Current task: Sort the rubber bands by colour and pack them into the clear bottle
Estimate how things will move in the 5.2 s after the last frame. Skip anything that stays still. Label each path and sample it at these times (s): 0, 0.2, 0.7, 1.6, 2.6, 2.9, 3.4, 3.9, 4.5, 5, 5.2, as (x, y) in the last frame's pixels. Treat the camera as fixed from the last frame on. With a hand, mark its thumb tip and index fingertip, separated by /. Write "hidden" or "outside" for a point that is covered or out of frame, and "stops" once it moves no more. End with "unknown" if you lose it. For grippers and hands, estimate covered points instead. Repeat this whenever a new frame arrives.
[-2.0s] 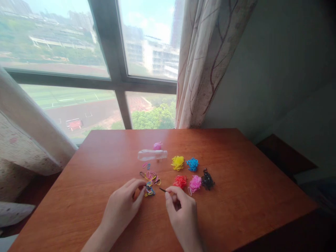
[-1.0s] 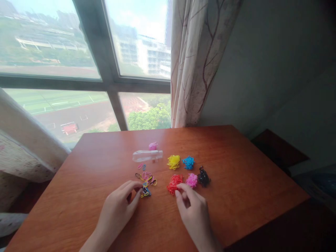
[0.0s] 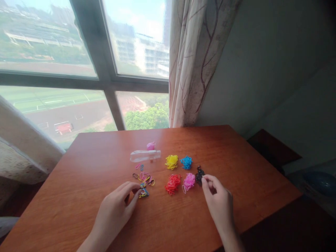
yellow rubber band: hidden hidden hidden hidden (143, 194) (145, 193) (144, 197) (158, 190) (173, 159) hidden hidden
black rubber band: hidden hidden hidden hidden hidden hidden hidden hidden (139, 195) (144, 195) (151, 192)
left hand: (139, 192)/(140, 192) (140, 191)/(141, 191) (177, 177)/(180, 179) (171, 170)/(174, 171) (134, 199)/(138, 200) (135, 199)/(139, 200) (138, 199)/(146, 193) (136, 197)/(140, 197) (136, 197)/(140, 196) (142, 197)/(145, 198) (147, 194)/(151, 196)
right hand: (203, 180)/(202, 181) (208, 177)/(207, 179) (196, 192)/(191, 190) (180, 201)/(174, 198) (150, 196)/(147, 198) (151, 195)/(149, 198) (151, 200)/(147, 202) (165, 194)/(162, 199) (178, 159)/(177, 162) (178, 192)/(173, 194) (176, 202)/(170, 205)

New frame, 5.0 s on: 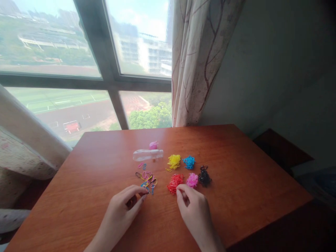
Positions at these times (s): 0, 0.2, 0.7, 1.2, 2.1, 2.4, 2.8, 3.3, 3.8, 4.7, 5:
black rubber band: (146, 194) (153, 191) (210, 176) hidden hidden hidden hidden hidden hidden hidden hidden
blue rubber band: (153, 192) (153, 192) (153, 192) (153, 192) (153, 192) (151, 190) (150, 197) (163, 191) (192, 161) hidden hidden
pink rubber band: hidden hidden hidden hidden hidden hidden (148, 193) (147, 191) (148, 193) (190, 184) (195, 177)
left hand: (144, 196)/(148, 197) (150, 193)/(153, 195) (206, 175)/(209, 176) (168, 172)/(171, 169) (141, 192)/(144, 188) (141, 193)/(146, 186) (143, 197)/(150, 192) (142, 194)/(148, 194) (142, 195)/(148, 196) (189, 187)/(192, 186) (196, 180)/(197, 178)
right hand: (181, 191)/(175, 194) (178, 202)/(172, 204) (181, 207)/(175, 210) (177, 205)/(172, 207) (158, 195)/(153, 195) (157, 195)/(153, 197) (156, 198)/(152, 199) (169, 195)/(166, 200) (198, 160)/(197, 161) (209, 187)/(204, 187) (211, 190)/(205, 190)

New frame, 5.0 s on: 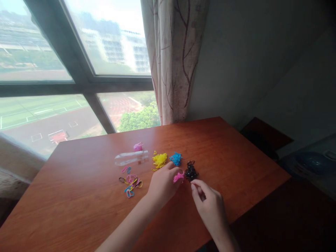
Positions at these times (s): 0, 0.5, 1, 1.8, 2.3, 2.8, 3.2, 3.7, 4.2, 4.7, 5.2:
pink rubber band: hidden hidden hidden (127, 194) (137, 191) (179, 174) hidden hidden hidden hidden hidden
blue rubber band: (129, 194) (129, 194) (129, 194) (128, 198) (139, 205) (169, 203) (183, 179) (177, 159) hidden hidden hidden
left hand: (181, 178)/(183, 176) (155, 181)/(158, 178) (123, 195)/(127, 190) (120, 198)/(126, 197) (132, 192)/(134, 195) (175, 176)/(177, 179) (166, 177)/(169, 179) (129, 201)/(134, 201) (117, 199)/(119, 198) (123, 193)/(127, 193) (117, 196)/(121, 196)
right hand: (195, 186)/(190, 186) (184, 192)/(179, 192) (151, 202)/(146, 201) (139, 199)/(134, 200) (149, 207)/(145, 211) (175, 205)/(173, 211) (187, 182)/(186, 185) (182, 159)/(181, 160) (177, 162)/(176, 162) (144, 189)/(141, 187) (145, 188)/(145, 191)

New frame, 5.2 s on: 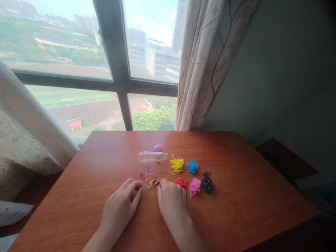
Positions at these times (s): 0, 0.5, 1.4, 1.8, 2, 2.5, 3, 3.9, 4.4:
yellow rubber band: (158, 185) (161, 183) (167, 174) (180, 164) hidden hidden hidden hidden hidden
blue rubber band: (145, 187) (145, 188) (145, 188) (146, 189) (147, 189) (183, 181) (196, 162) hidden hidden
left hand: (140, 189)/(142, 190) (140, 190)/(142, 192) (140, 191)/(143, 192) (141, 192)/(143, 193) (141, 192)/(144, 194) (178, 182)/(180, 184) (194, 163)/(195, 164) (143, 184)/(144, 184) (142, 186)/(145, 187)
right hand: (163, 187)/(162, 189) (166, 186)/(164, 187) (172, 178)/(170, 180) (183, 166)/(183, 165) (184, 173)/(182, 172) (182, 212)/(175, 213) (184, 212)/(179, 212) (159, 193)/(158, 191) (169, 190)/(166, 195)

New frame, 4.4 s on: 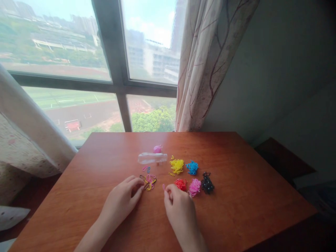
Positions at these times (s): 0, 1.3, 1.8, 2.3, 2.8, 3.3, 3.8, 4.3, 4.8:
yellow rubber band: (149, 188) (149, 188) (148, 187) (176, 163) hidden hidden hidden hidden hidden
black rubber band: (154, 181) (154, 181) (154, 181) (154, 181) (154, 181) (155, 182) (156, 184) (155, 187) (205, 185)
right hand: (170, 192)/(167, 197) (164, 198)/(159, 197) (152, 191)/(149, 192) (180, 164)/(178, 165) (164, 180)/(163, 178) (161, 183)/(159, 184) (161, 184)/(160, 184) (161, 187)/(161, 190) (209, 184)/(207, 187)

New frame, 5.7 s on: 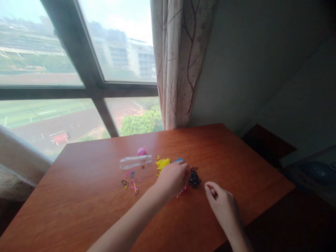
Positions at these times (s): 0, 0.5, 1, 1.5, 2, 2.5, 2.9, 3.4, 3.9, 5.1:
pink rubber band: (136, 190) (136, 190) (136, 190) (136, 191) (134, 191) (136, 187) (156, 188) (184, 185) hidden hidden
yellow rubber band: (134, 186) (134, 186) (134, 186) (134, 188) (131, 190) (133, 192) (138, 191) (142, 189) (148, 189) hidden
left hand: (187, 175)/(189, 177) (188, 170)/(188, 172) (121, 181)/(123, 181) (121, 186)/(122, 191) (120, 191)/(122, 195) (135, 192)/(138, 189) (139, 193)/(139, 197) (140, 194)/(142, 192) (145, 191)/(147, 194) (121, 188)/(122, 188)
right hand: (208, 187)/(205, 187) (208, 187)/(204, 187) (156, 201)/(152, 205) (140, 194)/(139, 193) (141, 192)/(139, 194) (143, 189)/(139, 194) (161, 191)/(159, 195) (186, 184)/(187, 185) (183, 198)/(178, 199) (152, 211)/(146, 209)

